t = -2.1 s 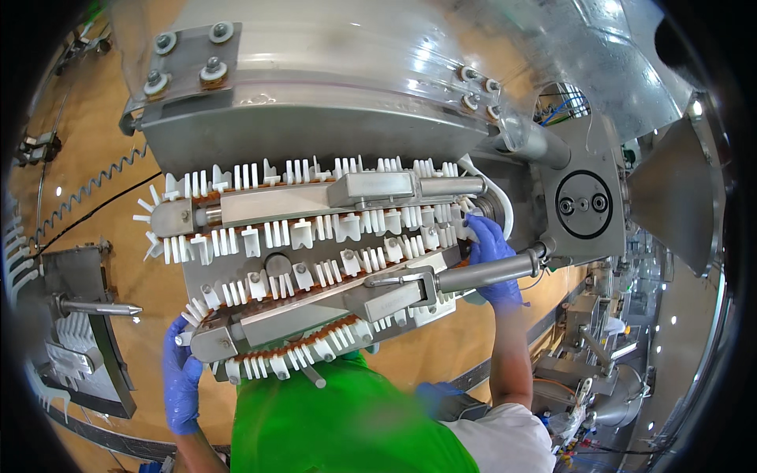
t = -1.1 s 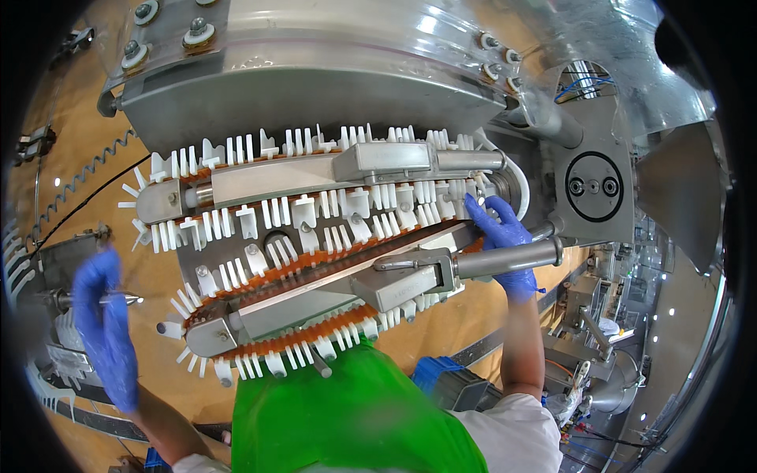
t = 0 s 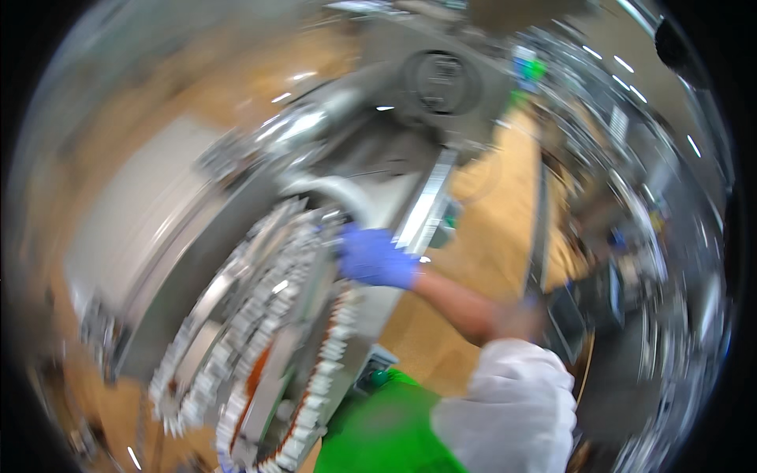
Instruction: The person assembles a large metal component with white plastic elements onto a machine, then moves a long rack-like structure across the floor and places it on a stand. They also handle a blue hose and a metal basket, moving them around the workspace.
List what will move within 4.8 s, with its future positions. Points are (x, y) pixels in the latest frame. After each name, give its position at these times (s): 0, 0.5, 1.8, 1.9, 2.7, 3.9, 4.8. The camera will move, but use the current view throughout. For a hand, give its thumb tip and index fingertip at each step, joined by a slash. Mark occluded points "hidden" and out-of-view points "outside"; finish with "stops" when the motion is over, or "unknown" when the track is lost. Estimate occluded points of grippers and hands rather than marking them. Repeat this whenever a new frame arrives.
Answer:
metal chain assembly with white plastic fingers and handle: (290, 355) (274, 328) (307, 324) (309, 326) (299, 360) (294, 374) (300, 365)
left hand: (236, 466)/(231, 453) (223, 458)/(213, 443) (164, 393)/(151, 379) (162, 390)/(149, 377) (255, 467)/(236, 457) (263, 462)/(233, 445) (263, 455)/(241, 449)
right hand: (348, 263)/(324, 238) (334, 249)/(316, 233) (352, 243)/(354, 242) (351, 243)/(354, 241) (366, 251)/(337, 225) (383, 246)/(362, 220) (366, 228)/(353, 210)

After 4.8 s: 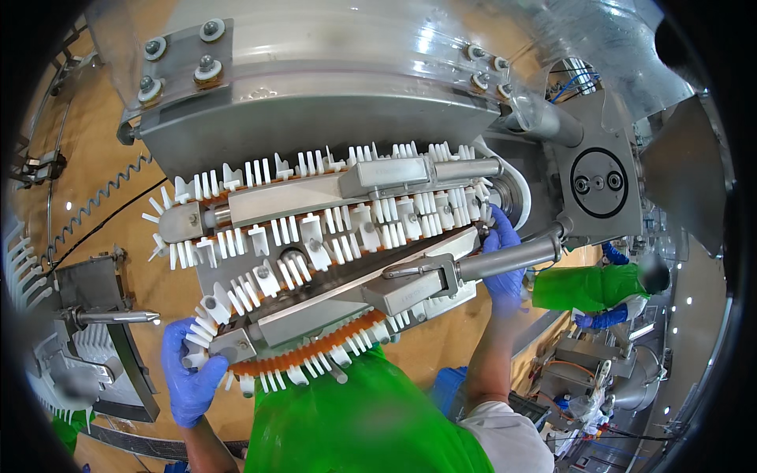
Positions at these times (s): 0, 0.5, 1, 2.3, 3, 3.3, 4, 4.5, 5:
metal chain assembly with white plastic fingers and handle: (349, 300) (363, 295) (332, 306) (356, 291) (335, 270) (347, 268) (341, 285) (340, 272) (348, 275)
left hand: (224, 358)/(200, 329) (208, 340)/(210, 318) (193, 318)/(215, 320) (243, 353)/(241, 341) (203, 317)/(194, 301) (236, 339)/(233, 326) (220, 351)/(227, 339) (207, 315)/(207, 298) (214, 314)/(213, 306)
right hand: (491, 235)/(494, 212) (526, 237)/(527, 210) (395, 358)/(393, 333) (514, 266)/(518, 246) (486, 231)/(493, 228) (495, 235)/(501, 230) (499, 244)/(505, 232) (505, 232)/(517, 229) (505, 237)/(513, 233)

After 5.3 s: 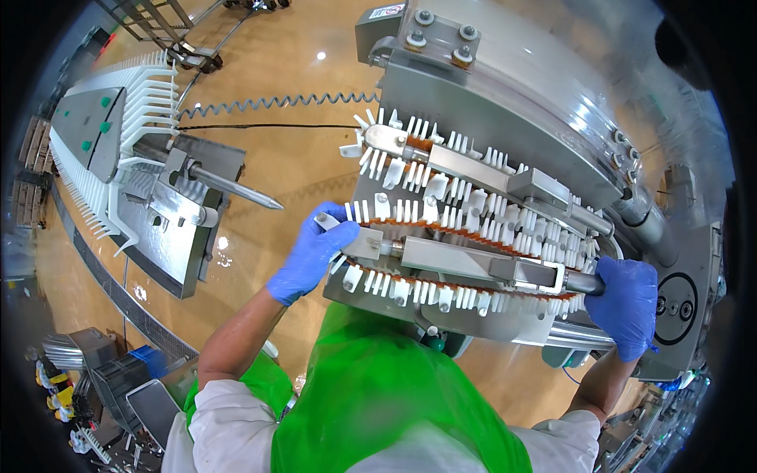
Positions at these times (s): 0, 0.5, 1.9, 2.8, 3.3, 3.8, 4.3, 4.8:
metal chain assembly with white plastic fingers and handle: (467, 261) (463, 257) (474, 248) (440, 260) (440, 260) hidden hidden hidden
left hand: (351, 227)/(353, 221) (339, 219)/(347, 209) (366, 189)/(341, 200) (250, 269)/(255, 265) (183, 293)/(191, 289) (218, 341)/(227, 342) (207, 353)/(218, 353) (179, 345)/(185, 348)
right hand: (592, 288)/(602, 283) (585, 279)/(594, 267) (518, 294)/(549, 280) (421, 341)/(428, 333) (215, 258)/(225, 239) (160, 270)/(160, 255) (159, 265)/(165, 254) (134, 250)/(140, 243)

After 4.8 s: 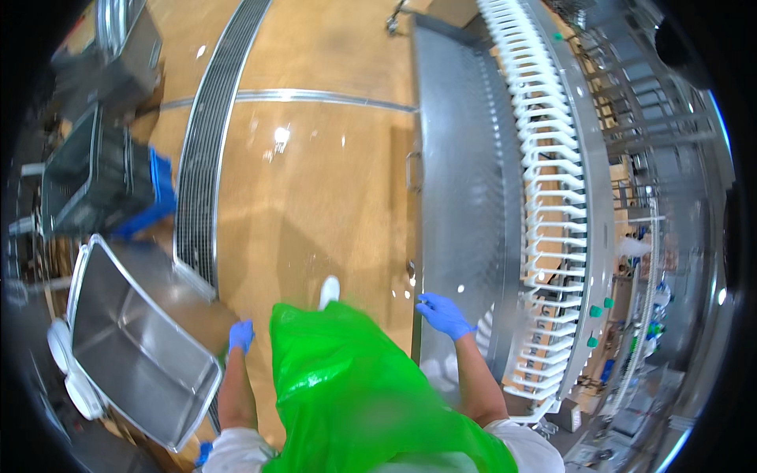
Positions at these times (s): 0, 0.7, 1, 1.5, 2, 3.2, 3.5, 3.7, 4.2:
left hand: (251, 323)/(250, 329) (223, 188)/(225, 199) (263, 57)/(259, 65) (259, 14)/(250, 20) outside outside outside outside (479, 3)/(477, 3)
right hand: (419, 305)/(422, 296) (400, 150)/(399, 161) (440, 103)/(451, 112) (448, 76)/(447, 79) (331, 50)/(327, 56) outside outside outside outside

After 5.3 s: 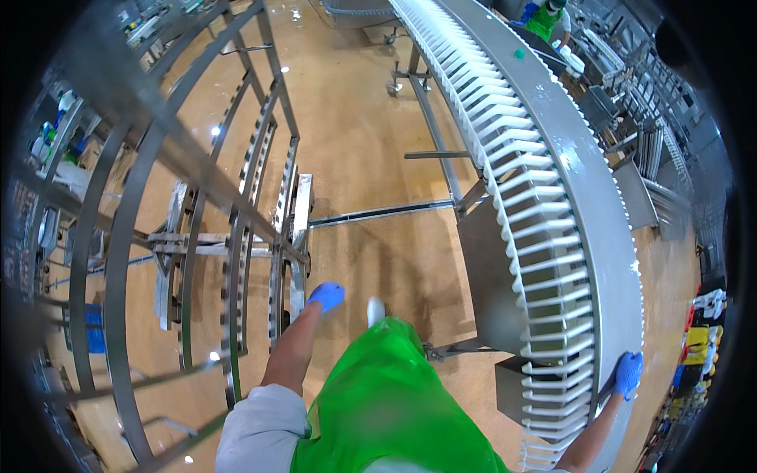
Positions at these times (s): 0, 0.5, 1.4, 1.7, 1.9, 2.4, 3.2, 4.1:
long steel conveyor rack with white hooks: (568, 177) (568, 177) (538, 128) (522, 112) (534, 119) (544, 115) (520, 116) (476, 62)
left hand: (341, 292)/(338, 297) (339, 198)/(336, 203) (335, 96)/(331, 102) (328, 72)/(325, 79) (327, 69)/(323, 74) (325, 57)/(325, 61) (357, 37)/(354, 40) outside
right hand: (632, 355)/(634, 359) (618, 239)/(624, 247) (555, 80)/(574, 104) (483, 21)/(500, 22) (486, 23)/(486, 21) (492, 26)/(499, 25) (478, 15)/(490, 15) outside/(445, 0)

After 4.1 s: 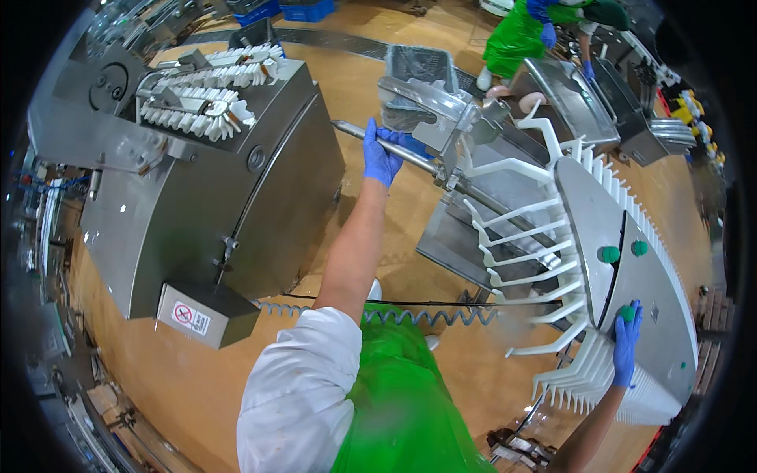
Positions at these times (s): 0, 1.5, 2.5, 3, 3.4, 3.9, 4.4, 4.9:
long steel conveyor rack with white hooks: (621, 296) (588, 177) stops
left hand: (367, 118)/(380, 131) (328, 267)/(324, 268) (508, 373)/(502, 375) (536, 389)/(530, 388) (594, 387)/(590, 388) (602, 403)/(598, 403) (612, 405)/(608, 405) (632, 413)/(628, 418)
right hand: (620, 322)/(633, 304) (409, 471)/(416, 472) (525, 445)/(519, 444) (544, 448)/(539, 448) (554, 450)/(546, 450) (615, 427)/(609, 428) (624, 433)/(619, 435) (679, 385)/(677, 383)

